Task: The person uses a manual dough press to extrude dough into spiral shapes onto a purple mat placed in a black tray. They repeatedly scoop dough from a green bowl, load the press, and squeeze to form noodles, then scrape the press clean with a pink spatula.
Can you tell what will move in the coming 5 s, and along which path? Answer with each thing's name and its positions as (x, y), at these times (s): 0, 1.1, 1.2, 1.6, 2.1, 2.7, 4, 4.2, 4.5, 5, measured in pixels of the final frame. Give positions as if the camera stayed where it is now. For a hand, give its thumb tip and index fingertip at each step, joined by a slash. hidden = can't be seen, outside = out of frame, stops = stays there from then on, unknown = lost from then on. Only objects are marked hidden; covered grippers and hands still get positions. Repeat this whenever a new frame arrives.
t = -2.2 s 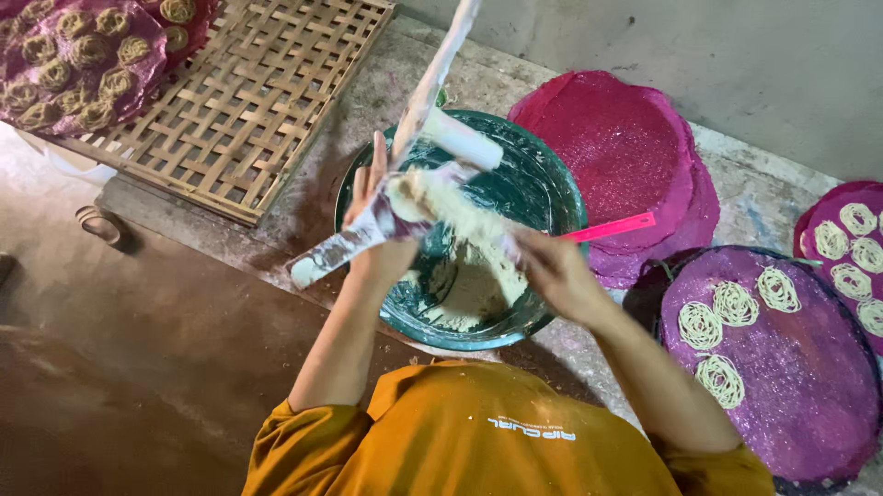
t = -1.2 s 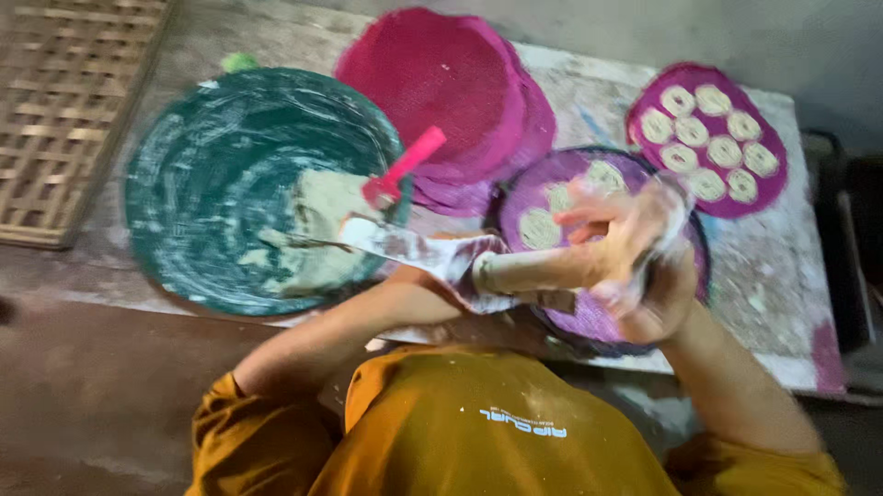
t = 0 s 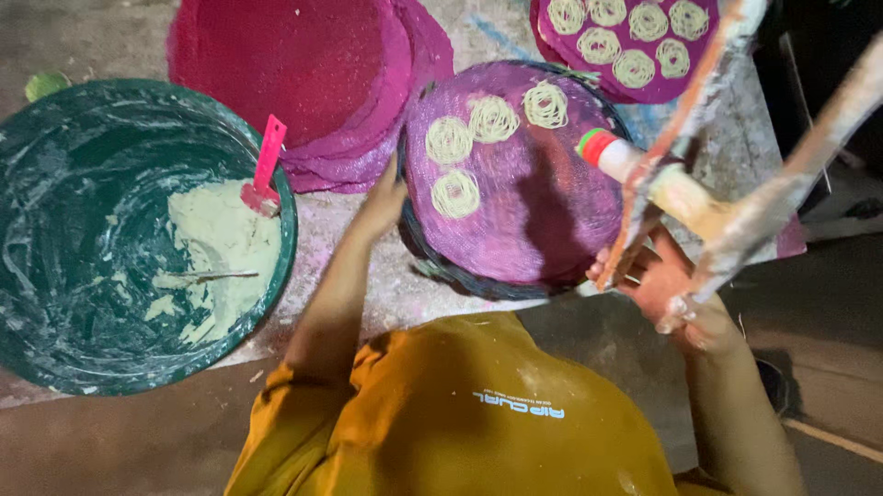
wooden dough press: (683, 197) (528, 211) (539, 210) (534, 207) (548, 186) (538, 211) (557, 132) (560, 132) (605, 127) (574, 201)
left hand: (417, 170)/(402, 134) (420, 124)/(438, 111) (432, 125)/(450, 115) (429, 110)/(446, 104) (471, 151)/(495, 177) (430, 101)/(498, 86) (467, 38)/(510, 53) (506, 105)/(519, 130) (498, 154)/(493, 117) (476, 93)/(504, 123)
right hand: (668, 320)/(628, 220) (582, 233)/(560, 274) (593, 232)/(581, 283) (590, 225)/(577, 281) (597, 215)/(577, 249) (611, 228)/(576, 266) (604, 155)/(592, 193) (605, 156)/(592, 190) (643, 158)/(621, 189) (616, 233)/(610, 278)

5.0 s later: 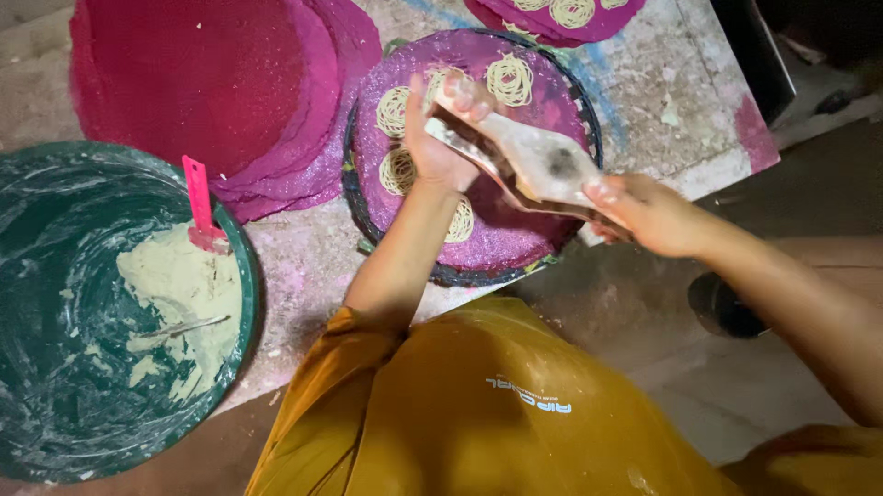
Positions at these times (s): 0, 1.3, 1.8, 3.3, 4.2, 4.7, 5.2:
wooden dough press: (538, 165) (560, 133) (552, 140) (557, 64) (406, 432) (201, 382) (77, 364)
metal dough spoon: (183, 328) (183, 328) (183, 328) (183, 328) (183, 328) (183, 328) (227, 296)
left hand: (411, 75)/(447, 101) (493, 147)/(490, 130) (429, 34)/(488, 37) (488, 55)/(502, 69) (420, 379)/(432, 359) (172, 457)/(223, 399) (120, 375)/(79, 361)
right hand: (587, 188)/(592, 233) (604, 166)/(604, 192) (603, 153)/(596, 203) (594, 99)/(596, 123) (498, 425)/(492, 363) (299, 244)/(292, 243) (271, 288)/(275, 260)

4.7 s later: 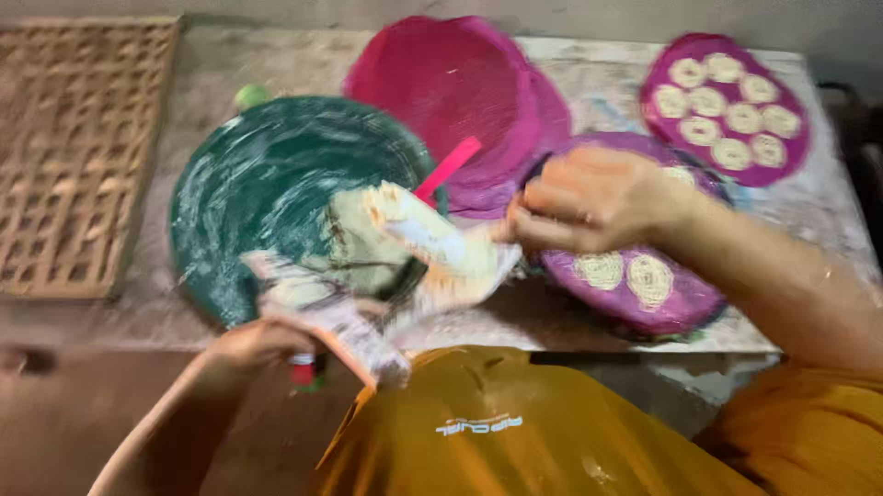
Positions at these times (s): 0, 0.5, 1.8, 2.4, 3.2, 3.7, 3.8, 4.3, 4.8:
wooden dough press: (373, 296) (260, 252) (319, 260) (321, 241) (250, 207) (224, 190) (224, 198) (532, 254) (610, 272)
metal dough spoon: (352, 265) (366, 258) (384, 229) (336, 235) (343, 253) (363, 261) (366, 256) (370, 255) (375, 255)
left hand: (295, 356)/(348, 330) (281, 275)/(262, 250) (339, 265)/(304, 211) (338, 253)/(326, 222) (276, 209)/(218, 173) (259, 214)/(217, 186) (271, 222)/(242, 193) (509, 297)/(510, 257) (603, 312)/(615, 270)
right hand: (518, 218)/(522, 213) (393, 269)/(405, 249) (421, 228)/(419, 229) (430, 218)/(419, 215) (400, 257)/(371, 235) (410, 262)/(386, 248) (416, 250)/(381, 233) (622, 240)/(593, 155) (683, 312)/(655, 224)

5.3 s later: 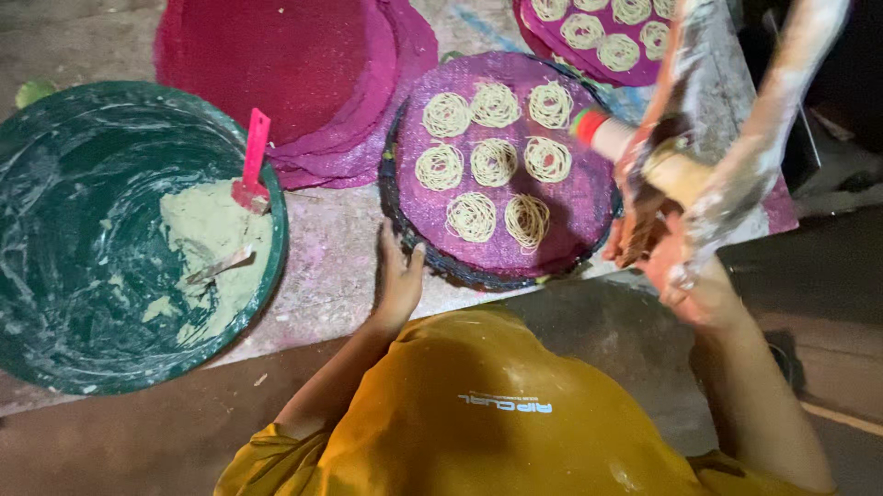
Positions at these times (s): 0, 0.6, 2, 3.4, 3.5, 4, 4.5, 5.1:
wooden dough press: (676, 172) (581, 200) (567, 190) (644, 229) (642, 227) (664, 225) stops
purple mesh mat: (504, 163) (491, 162) (491, 162) (490, 167) (490, 167) (479, 173) (479, 173) (491, 172)
left hand: (424, 241)/(384, 207) (458, 128)/(478, 89) (463, 97)/(510, 103) (386, 203)/(371, 180) (386, 197)/(373, 177) (375, 203)/(356, 190) (381, 200)/(368, 189) (393, 137)/(377, 114)
right hand: (675, 272)/(642, 202) (655, 259)/(579, 270) (616, 222)/(616, 258) (625, 263)/(669, 263) (624, 259)/(671, 254) (589, 189)/(603, 177) (583, 198)/(595, 196) (587, 190)/(602, 184)

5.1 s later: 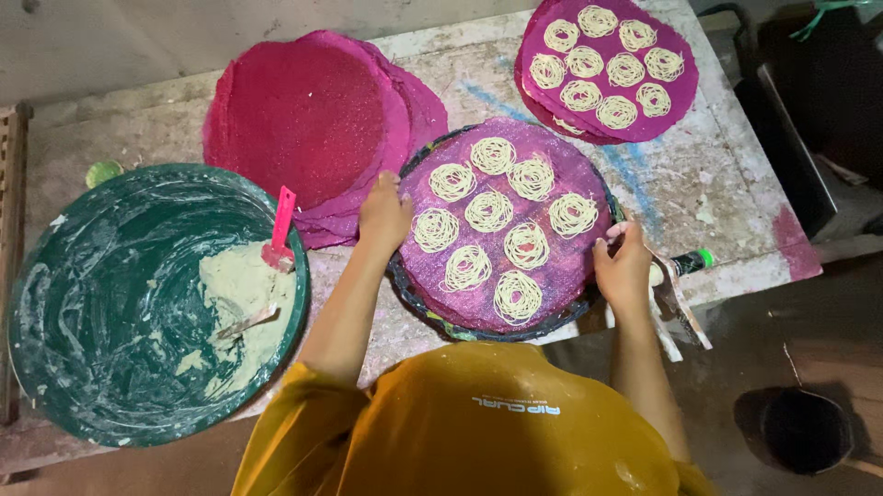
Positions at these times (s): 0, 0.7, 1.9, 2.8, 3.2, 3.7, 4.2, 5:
wooden dough press: (665, 280) (665, 280) (652, 276) (755, 259) (568, 244) (472, 243) (465, 243) (495, 221)
purple mesh mat: (502, 225) (518, 208) (681, 137) stops
dark red mesh mat: (297, 121) (297, 121) (301, 121) (498, 196) (496, 218) stops
left hand: (409, 195)/(395, 175) (442, 144)/(441, 144) (372, 167)/(348, 139) (510, 269)/(506, 267) (448, 190)/(494, 179) (361, 188)/(393, 200) (363, 189)/(393, 200) (440, 221)/(468, 225)
right hand: (599, 239)/(613, 233) (635, 186)/(657, 172) (642, 320)/(680, 298) (696, 322)/(715, 285) (620, 291)/(579, 295) (539, 258)/(565, 304) (527, 255)/(556, 295) (543, 241)/(557, 260)

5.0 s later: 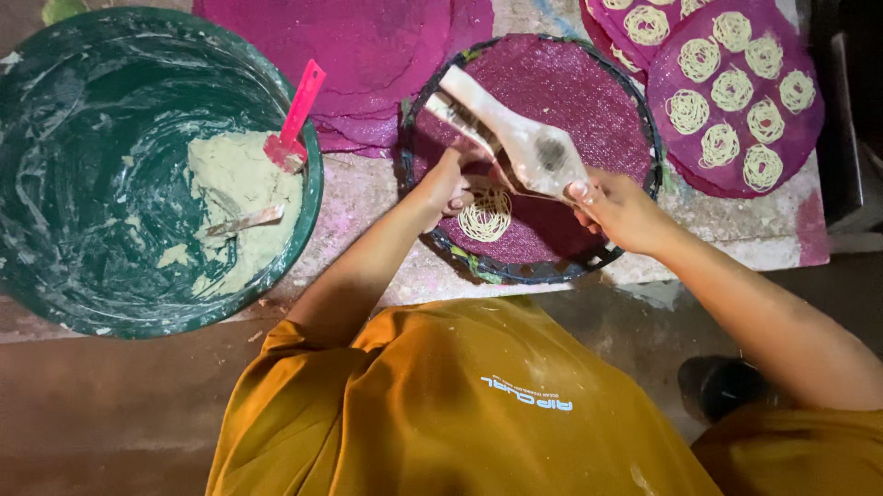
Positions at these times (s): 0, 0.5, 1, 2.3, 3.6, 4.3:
wooden dough press: (531, 154) (512, 154) (481, 131) (519, 58) (172, 235) (158, 251)
metal dough spoon: (246, 220) (246, 220) (246, 220) (246, 220) hidden (260, 207)
left hand: (457, 146)/(484, 156) (389, 94)/(447, 80) (360, 68)/(392, 89) (432, 175)/(419, 119) (156, 312)/(200, 267) (174, 229)/(108, 212)
right hand: (571, 186)/(577, 208) (568, 169)/(564, 210) (519, 143)/(541, 175) (545, 98)/(539, 108) (240, 103)/(225, 84) (354, 183)/(346, 174)

